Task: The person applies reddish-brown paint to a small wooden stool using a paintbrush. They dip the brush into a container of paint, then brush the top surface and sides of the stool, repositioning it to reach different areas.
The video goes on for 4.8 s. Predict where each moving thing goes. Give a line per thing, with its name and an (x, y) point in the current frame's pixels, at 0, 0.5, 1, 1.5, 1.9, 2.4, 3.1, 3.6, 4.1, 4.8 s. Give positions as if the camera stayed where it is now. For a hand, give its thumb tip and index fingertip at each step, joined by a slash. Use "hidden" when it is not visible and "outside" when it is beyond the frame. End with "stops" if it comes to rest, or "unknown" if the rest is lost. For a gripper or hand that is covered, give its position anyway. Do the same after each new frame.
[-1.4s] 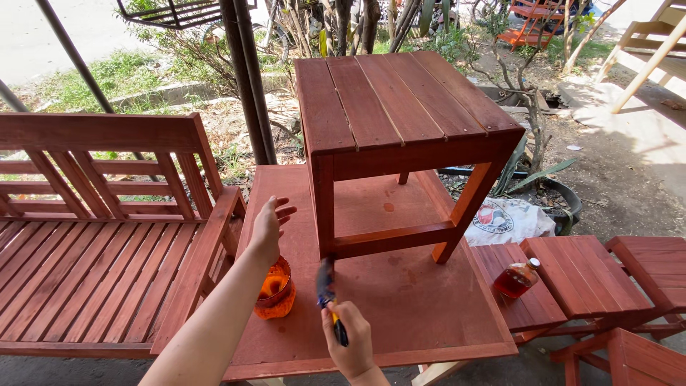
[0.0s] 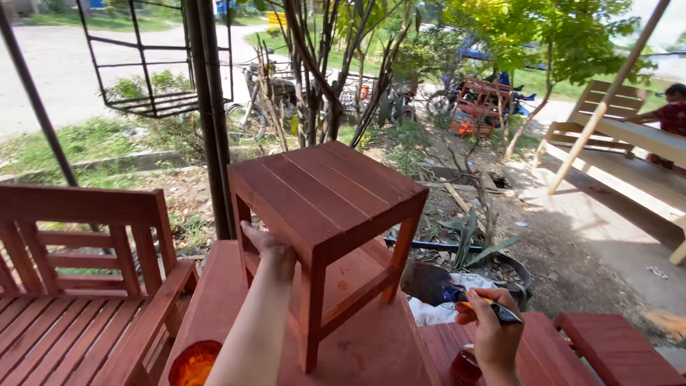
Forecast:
small reddish-brown wooden stool: (325, 231) (318, 225) (310, 230) stops
paintbrush with yellow and black handle: (459, 294) (496, 283) (394, 307) (301, 333) (289, 319) (245, 301) (226, 297) (236, 297) (238, 301) (244, 352)
orange plastic paint cup: (197, 368) (197, 368) (197, 368) (184, 368) (196, 334) (175, 322) (158, 319) (179, 326) (186, 314) (198, 338)
left hand: (240, 218)/(268, 206) (296, 229)/(297, 227) (170, 321)/(143, 306) outside/(194, 345) (242, 351)/(216, 305) (229, 309)/(199, 273) (216, 289)/(186, 263) (219, 288)/(207, 264) (235, 328)/(202, 277) (235, 374)/(208, 331)
right hand: (475, 294)/(472, 293) (512, 290)/(510, 285) (422, 296)/(414, 298) (324, 315)/(317, 322) (303, 305)/(304, 315) (239, 302)/(252, 300) (212, 298)/(234, 299) (225, 297)/(243, 295) (250, 303)/(244, 298) (255, 375)/(250, 373)

